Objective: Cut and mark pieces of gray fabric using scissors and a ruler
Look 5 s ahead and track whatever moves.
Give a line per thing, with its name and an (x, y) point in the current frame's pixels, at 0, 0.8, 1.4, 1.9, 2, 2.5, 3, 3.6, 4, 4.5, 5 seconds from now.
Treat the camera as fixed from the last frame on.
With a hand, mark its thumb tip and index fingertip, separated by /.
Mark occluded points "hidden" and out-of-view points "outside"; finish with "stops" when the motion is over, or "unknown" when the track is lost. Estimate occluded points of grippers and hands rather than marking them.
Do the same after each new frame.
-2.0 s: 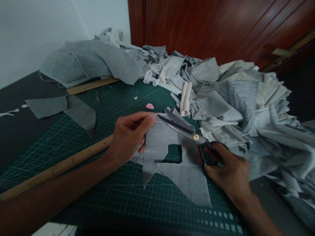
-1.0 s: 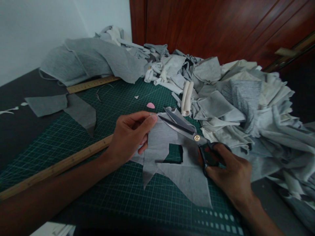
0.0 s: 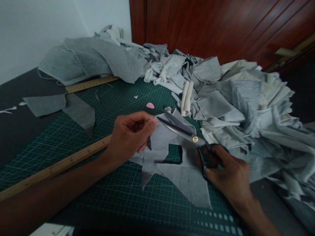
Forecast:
black tailor's scissors: (193, 138) (189, 140) (199, 136) (193, 137) (193, 137) (191, 138) (195, 136) (191, 138) stops
left hand: (157, 123)/(154, 128) (162, 124)/(153, 131) (158, 124)/(151, 133) (160, 122)/(152, 127) (160, 123)/(153, 127) (160, 126)/(155, 130) (161, 128)/(155, 132) (158, 125)/(152, 130) (160, 125)/(152, 130) (165, 133)/(156, 137) (160, 123)/(158, 129)
right hand: (209, 162)/(206, 156) (189, 159)/(197, 164) (204, 155)/(208, 159) (206, 158)/(205, 157) (206, 158)/(205, 157) (204, 160)/(203, 157) (203, 157)/(205, 157) (203, 160)/(204, 159) (204, 159)/(204, 160) (203, 160)/(202, 159) (205, 159)/(206, 159)

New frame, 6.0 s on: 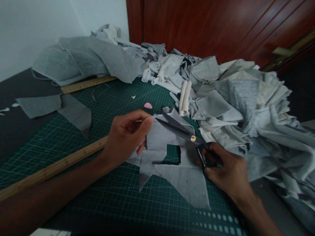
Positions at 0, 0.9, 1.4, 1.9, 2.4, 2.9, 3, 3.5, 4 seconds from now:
left hand: (154, 119)/(153, 129) (155, 123)/(151, 131) (157, 123)/(157, 128) (156, 123)/(159, 126) (157, 121)/(159, 125) (154, 121)/(158, 124) stops
right hand: (205, 156)/(206, 158) (200, 158)/(202, 158) (199, 160)/(202, 163) (205, 159)/(204, 164) (207, 161)/(204, 164) (206, 159)/(204, 162) (203, 157)/(205, 162) (201, 160)/(202, 163) (201, 160)/(202, 163)

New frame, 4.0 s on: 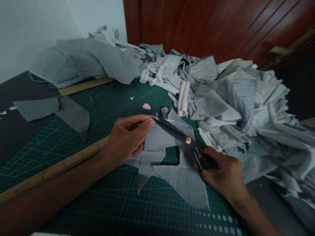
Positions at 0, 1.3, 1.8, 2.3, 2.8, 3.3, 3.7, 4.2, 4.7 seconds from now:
left hand: (156, 124)/(154, 126) (157, 124)/(155, 126) (156, 124)/(157, 124) (156, 125)/(157, 125) (156, 124)/(157, 126) (159, 128)/(156, 129) (161, 129)/(155, 133) (162, 130)/(156, 134) (159, 130)/(161, 130)

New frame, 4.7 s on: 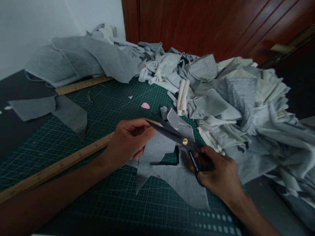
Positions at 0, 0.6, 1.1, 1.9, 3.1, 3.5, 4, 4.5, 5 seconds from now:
black tailor's scissors: (183, 140) (183, 141) (183, 141) (182, 142) (189, 134) (190, 134) (188, 135) (184, 138) (181, 138)
left hand: (158, 130)/(160, 129) (159, 133)/(158, 131) (159, 133)/(158, 133) (160, 135)/(161, 133) (159, 129)/(158, 134) (144, 118)/(148, 126) (154, 122)/(157, 124) (155, 123)/(159, 127) (159, 130)/(163, 132)
right hand: (195, 160)/(198, 162) (200, 163)/(199, 163) (196, 162)/(199, 164) (197, 162)/(200, 164) (196, 155)/(201, 155) (195, 155)/(200, 154) (191, 154)/(199, 154) (194, 156)/(198, 154) (193, 156)/(196, 153)

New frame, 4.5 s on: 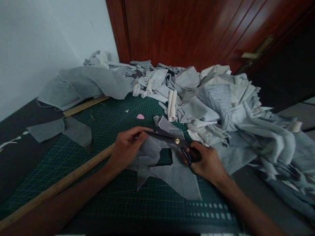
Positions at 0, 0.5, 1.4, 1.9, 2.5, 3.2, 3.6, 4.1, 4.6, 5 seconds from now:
left hand: (148, 132)/(152, 134) (152, 137)/(156, 138) (153, 138)/(155, 139) (152, 138)/(155, 141) (152, 138)/(154, 141) (151, 137)/(153, 140) (151, 138)/(152, 140) stops
right hand: (186, 156)/(188, 154) (185, 156)/(187, 153) (187, 157)/(187, 154) (190, 157)/(189, 155) (188, 156)/(189, 156) (190, 156)/(190, 154) (192, 155)/(191, 154) (195, 157)/(191, 154) (195, 157)/(191, 155) (191, 152)/(190, 155)

